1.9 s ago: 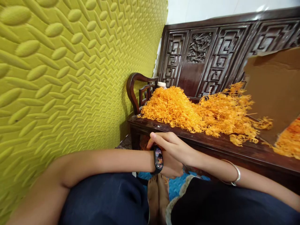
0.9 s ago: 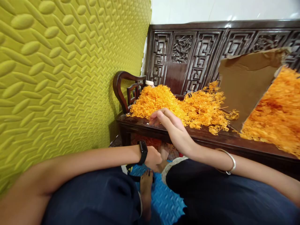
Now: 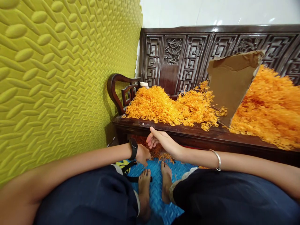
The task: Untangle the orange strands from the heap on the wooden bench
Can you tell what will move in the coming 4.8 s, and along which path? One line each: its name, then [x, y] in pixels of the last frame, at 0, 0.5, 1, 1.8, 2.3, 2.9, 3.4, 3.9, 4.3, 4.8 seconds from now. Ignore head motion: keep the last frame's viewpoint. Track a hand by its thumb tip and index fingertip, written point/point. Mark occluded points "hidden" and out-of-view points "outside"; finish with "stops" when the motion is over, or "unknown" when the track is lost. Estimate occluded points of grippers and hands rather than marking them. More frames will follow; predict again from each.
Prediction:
tangled clump of orange strands: [197, 108] [197, 108] [197, 108] [197, 108] [197, 108] [197, 108] [199, 101] [197, 104] [195, 102] [200, 92]
left hand: [146, 166]/[145, 164] [152, 171]/[150, 168] [153, 185]/[151, 183] [158, 190]/[156, 183] [179, 187]/[172, 177] [174, 132]/[173, 132] [199, 109]/[192, 95] [194, 119]/[194, 114] [193, 119]/[196, 116] [198, 119]/[196, 114]
right hand: [150, 126]/[148, 143] [151, 139]/[154, 147] [150, 142]/[152, 148] [155, 140]/[157, 148] [141, 145]/[137, 146] [190, 106]/[187, 103] [200, 86]/[201, 85] [189, 89]/[190, 87] [180, 86]/[182, 85] [207, 55]/[210, 54]

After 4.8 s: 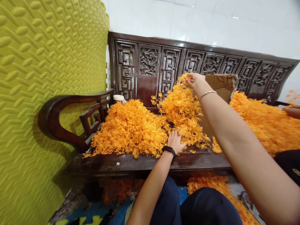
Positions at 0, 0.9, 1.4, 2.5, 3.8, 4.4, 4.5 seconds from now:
tangled clump of orange strands: [183, 111] [176, 113] [171, 116] [172, 116] [168, 115] [170, 108] [169, 108]
left hand: [184, 141]/[180, 134] [164, 102]/[161, 98] [143, 79]/[143, 75] [151, 109]/[147, 103] [146, 91]/[142, 96] [145, 89]/[144, 95] [142, 89]/[141, 95]
right hand: [185, 73]/[188, 72] [175, 82]/[170, 78] [174, 103]/[177, 93] [160, 78]/[162, 73] [166, 92]/[167, 87] [162, 98]/[174, 83] [163, 98]/[176, 82]

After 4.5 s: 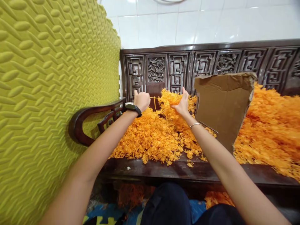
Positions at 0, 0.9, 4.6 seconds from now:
tangled clump of orange strands: [177, 114] [168, 111] [168, 120]
left hand: [149, 97]/[149, 103] [142, 91]/[140, 97] [134, 101]/[139, 103]
right hand: [172, 103]/[184, 86] [169, 109]/[173, 105] [178, 106]/[185, 99]

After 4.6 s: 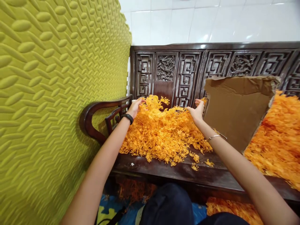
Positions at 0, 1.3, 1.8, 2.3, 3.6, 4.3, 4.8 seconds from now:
tangled clump of orange strands: [174, 120] hidden [196, 121] [192, 121] [170, 123] [169, 108] [170, 106]

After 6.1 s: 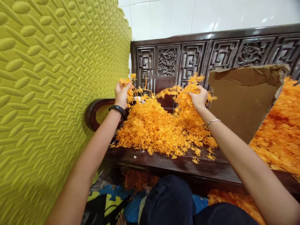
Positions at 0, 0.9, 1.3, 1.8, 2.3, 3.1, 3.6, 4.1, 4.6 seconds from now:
tangled clump of orange strands: [190, 109] [197, 128] stops
small branched orange sprig: [135, 91] [137, 95] [141, 91] [152, 90] [167, 83] [170, 98] [145, 117] [137, 161] [140, 195]
left hand: [132, 82]/[126, 84] [135, 94]/[131, 94] [137, 86]/[133, 87] [141, 86]/[133, 85] [156, 102]/[154, 98] [160, 87]/[159, 87] [138, 107]/[142, 108] [142, 129]/[143, 132] [146, 161]/[148, 168]
right hand: [188, 92]/[190, 90] [182, 111]/[192, 102] [158, 99]/[159, 87] [167, 82]/[173, 83] [176, 70]/[176, 65] [170, 84]/[166, 76] [158, 123]/[154, 115] [158, 150]/[151, 141] [157, 170]/[150, 168]

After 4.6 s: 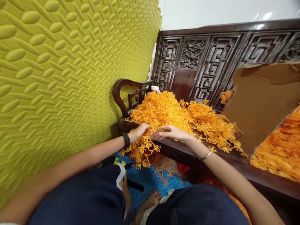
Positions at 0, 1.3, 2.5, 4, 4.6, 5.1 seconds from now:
small branched orange sprig: [142, 149] [139, 191] [139, 188] [134, 187] [130, 190] [128, 194]
left hand: [151, 129]/[151, 134] [155, 198]/[149, 194] [155, 199]/[146, 191] [152, 189]/[150, 187] [149, 199]/[139, 195] [148, 206]/[136, 196]
right hand: [158, 135]/[153, 135] [163, 209]/outside [159, 184]/[166, 210] [152, 188]/[163, 211] [155, 194]/outside [155, 197]/outside

